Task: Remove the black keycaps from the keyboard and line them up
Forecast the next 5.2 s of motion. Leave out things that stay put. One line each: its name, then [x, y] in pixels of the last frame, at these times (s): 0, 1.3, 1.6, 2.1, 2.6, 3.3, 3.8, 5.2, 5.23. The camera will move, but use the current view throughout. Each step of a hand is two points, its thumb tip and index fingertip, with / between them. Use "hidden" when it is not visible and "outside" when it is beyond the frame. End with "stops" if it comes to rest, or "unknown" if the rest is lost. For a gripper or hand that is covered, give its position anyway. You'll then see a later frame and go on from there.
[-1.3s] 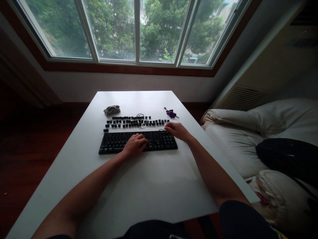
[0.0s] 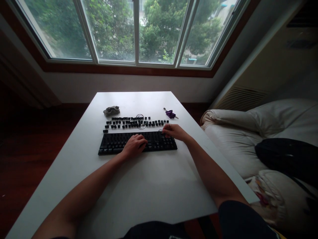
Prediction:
wire keycap puller: [165, 130] [166, 130] [165, 131] [169, 129] [170, 129] [172, 128] [155, 137] [149, 154] [149, 154]
black keycap: hidden hidden hidden hidden hidden [167, 133] [149, 139] [146, 140] [146, 140]
left hand: [145, 144]/[148, 144] [145, 144]/[148, 144] [145, 144]/[148, 144] [145, 144]/[148, 144] [145, 144]/[148, 144] [145, 144]/[148, 144] [145, 145]/[148, 139] [143, 142]/[145, 135] [143, 142]/[144, 135]
right hand: [163, 131]/[164, 131] [164, 133]/[164, 134] [163, 134]/[163, 134] [165, 133]/[165, 133] [166, 133]/[164, 133] [169, 129]/[166, 131] [154, 139]/[149, 138] [150, 140]/[148, 139] [150, 140]/[148, 139]

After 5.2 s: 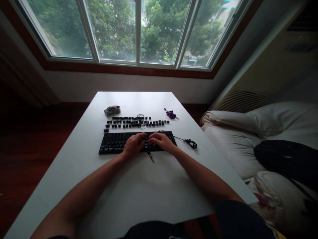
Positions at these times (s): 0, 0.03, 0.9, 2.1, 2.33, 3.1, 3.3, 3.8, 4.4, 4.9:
black keycap: [147, 139] [147, 139] [147, 140] [168, 122] stops
left hand: [144, 141]/[146, 135] [144, 141]/[145, 135] [145, 144]/[147, 143] [147, 144]/[148, 144] [147, 144]/[148, 144] [147, 144]/[149, 144] [147, 144]/[149, 144] [147, 144]/[149, 144] [147, 144]/[149, 145] [145, 139]/[146, 144]
right hand: [151, 139]/[149, 138] [151, 140]/[149, 139] [149, 143]/[148, 139] [168, 123]/[168, 122] [167, 124]/[167, 122] [167, 125]/[166, 123] [167, 125]/[166, 122] [167, 125]/[166, 123] [167, 125]/[165, 122] [161, 131]/[158, 129]

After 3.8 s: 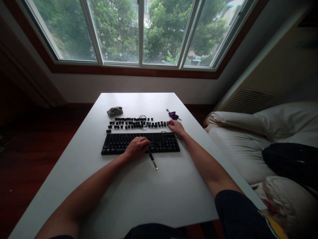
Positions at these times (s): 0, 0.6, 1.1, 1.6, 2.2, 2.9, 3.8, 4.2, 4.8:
wire keycap puller: [153, 159] [153, 160] [155, 156] [152, 144] [173, 128] [172, 129] [176, 133] [177, 132] [178, 131]
left hand: [149, 146]/[150, 146] [149, 146]/[150, 146] [147, 141]/[148, 146] [144, 138]/[146, 142] [148, 144]/[149, 144] stops
right hand: [169, 126]/[168, 124] [169, 126]/[168, 124] [163, 133]/[160, 130] [151, 147]/[146, 142] [169, 132]/[168, 131] [171, 131]/[170, 132] [173, 137]/[173, 137] [174, 136]/[175, 135] [175, 136]/[175, 135]

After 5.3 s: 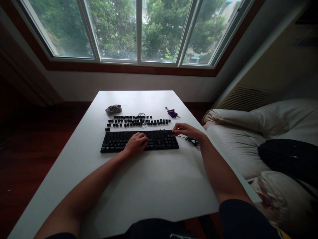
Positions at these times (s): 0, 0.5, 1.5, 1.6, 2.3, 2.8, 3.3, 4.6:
wire keycap puller: [177, 128] [178, 127] [159, 136] [158, 137] [159, 136] [160, 136] [161, 136] [177, 125]
right hand: [175, 132]/[174, 132] [175, 130]/[175, 130] [155, 140]/[154, 138] [155, 140]/[154, 138] [155, 139]/[154, 137] [156, 139]/[155, 137] [158, 140]/[157, 138] [174, 130]/[174, 129]

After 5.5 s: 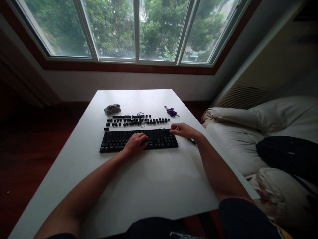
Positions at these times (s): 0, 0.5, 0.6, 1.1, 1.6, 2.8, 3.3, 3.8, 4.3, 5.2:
wire keycap puller: [174, 129] [177, 128] [177, 128] [177, 128] [178, 128] [161, 134] [155, 138] [158, 138] [161, 138] [161, 138]
black keycap: hidden hidden hidden hidden [173, 134] [157, 137] [149, 138] [147, 139] [168, 120] [169, 120]
right hand: [171, 132]/[172, 133] [173, 131]/[172, 133] [173, 130]/[172, 133] [174, 129]/[173, 133] [173, 129]/[173, 132] [165, 136]/[157, 138] [151, 142]/[150, 141] [150, 142]/[149, 142] [169, 121]/[168, 119] [170, 122]/[169, 120]

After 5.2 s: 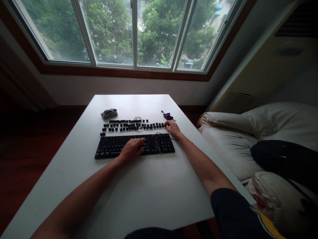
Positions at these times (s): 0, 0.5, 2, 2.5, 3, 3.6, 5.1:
black keycap: hidden hidden hidden [154, 134] [155, 135] [157, 133] [170, 126]
right hand: [167, 127]/[165, 125] [166, 127]/[163, 125] [155, 136]/[155, 136] [156, 135]/[154, 135] [157, 138]/[153, 135] [159, 136]/[157, 134] [170, 128]/[170, 126]

